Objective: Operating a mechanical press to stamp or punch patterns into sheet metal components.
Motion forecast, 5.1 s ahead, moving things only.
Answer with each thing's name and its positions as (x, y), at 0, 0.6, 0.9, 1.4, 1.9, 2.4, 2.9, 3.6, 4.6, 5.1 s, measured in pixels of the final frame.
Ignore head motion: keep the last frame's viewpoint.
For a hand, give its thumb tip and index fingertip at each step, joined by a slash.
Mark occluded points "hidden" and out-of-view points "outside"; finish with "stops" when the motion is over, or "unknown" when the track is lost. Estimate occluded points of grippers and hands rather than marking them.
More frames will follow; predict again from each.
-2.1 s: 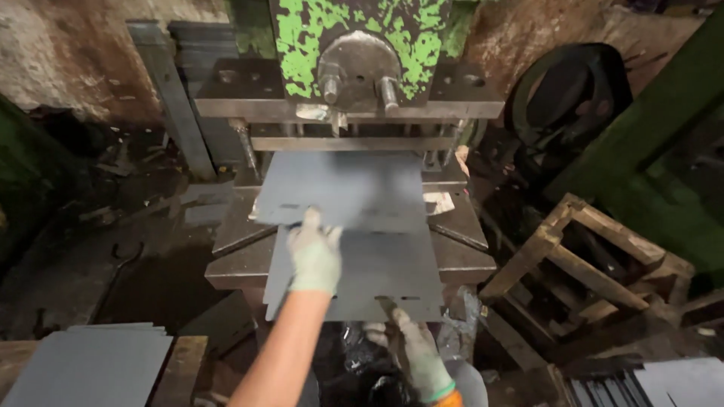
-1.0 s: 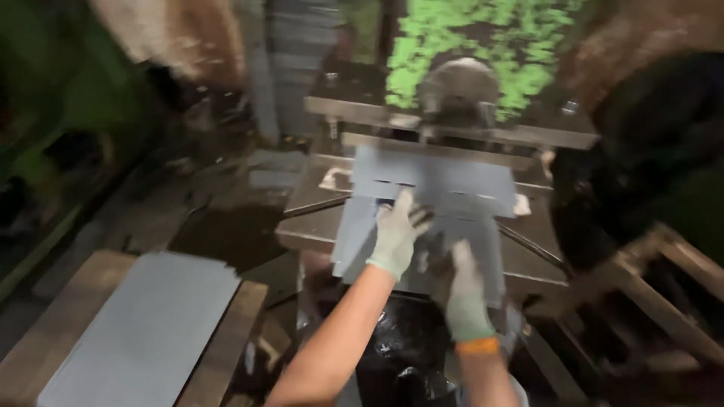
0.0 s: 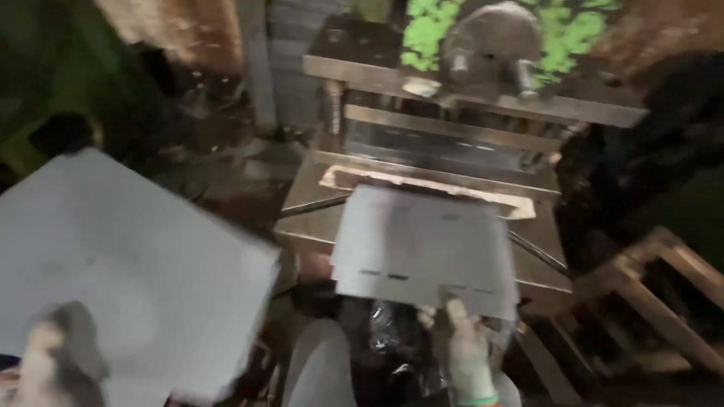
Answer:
grey metal sheet: (127, 283) (461, 181) (468, 177) (459, 182) (444, 181) (443, 183) (442, 301) (433, 342) (414, 229) (459, 185)
grey metal sheet: hidden (219, 301) (219, 301) (219, 301) (219, 301) (113, 346) (448, 208) (500, 187) (519, 185) (498, 278)
small dark blue sheet lifter: (288, 282) (405, 216) (409, 213) (407, 207) (257, 264) (147, 334) (255, 284) (405, 213) (410, 215) (413, 216)
left hand: (138, 304)/(140, 326) (435, 192)/(427, 198) (436, 191)/(431, 200) (434, 192)/(429, 200) (300, 254)/(288, 282) (151, 366)/(138, 370) (363, 221)/(371, 235) (430, 191)/(427, 197) (351, 242)/(354, 243) (438, 200)/(432, 207)
right hand: (453, 301)/(447, 283) (429, 327)/(428, 310) (425, 303)/(414, 299) (433, 312)/(420, 302) (487, 191)/(463, 186) (471, 205)/(462, 196) (467, 348)/(458, 330) (465, 376)/(475, 352) (485, 249)/(469, 243) unknown

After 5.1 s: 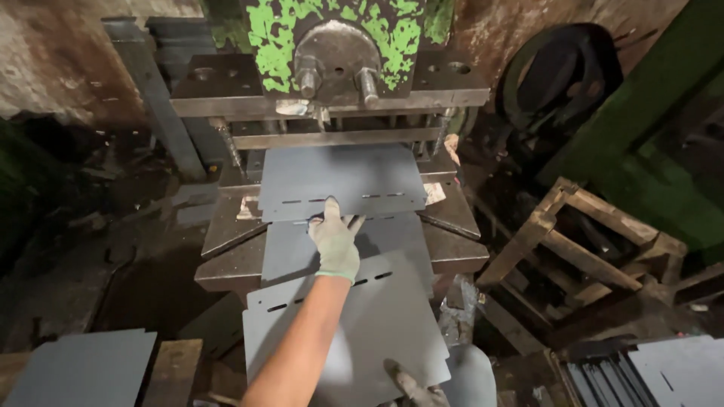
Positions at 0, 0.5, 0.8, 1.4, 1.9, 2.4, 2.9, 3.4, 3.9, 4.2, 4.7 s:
grey metal sheet: (342, 182) (344, 191) (341, 191) (352, 270) (357, 262) (357, 262) (357, 262) hidden hidden hidden hidden
grey metal sheet: (356, 254) (353, 353) (346, 321) (315, 200) (339, 186) (341, 194) (347, 191) (341, 264) (351, 269) (350, 267) (358, 264)
grey metal sheet: (81, 371) (81, 371) (81, 371) (81, 371) (81, 371) (81, 371) (81, 371) outside outside outside outside
small dark blue sheet lifter: (313, 222) (313, 229) hidden hidden hidden hidden (115, 359) (111, 389) (103, 397) (90, 394) outside
left hand: (331, 201)/(330, 209) (328, 206)/(328, 215) (313, 285)/(317, 292) (294, 222)/(296, 231) (328, 205)/(331, 210) (332, 209)/(331, 213) (180, 344)/(148, 364) (152, 385)/(100, 383) (156, 383)/(98, 394) (148, 375)/(79, 381) outside/(86, 406)

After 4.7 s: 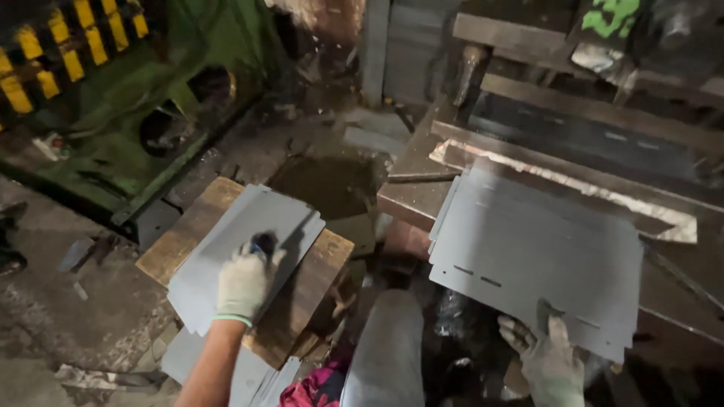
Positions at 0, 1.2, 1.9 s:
grey metal sheet: (243, 258) (248, 251) (255, 284)
small dark blue sheet lifter: (262, 244) (3, 221) (283, 297)
left hand: (284, 256)/(268, 242) (89, 223)/(47, 200) (319, 318)/(278, 274)
right hand: (556, 320)/(535, 308) (552, 322)/(524, 306) (549, 321)/(512, 301)

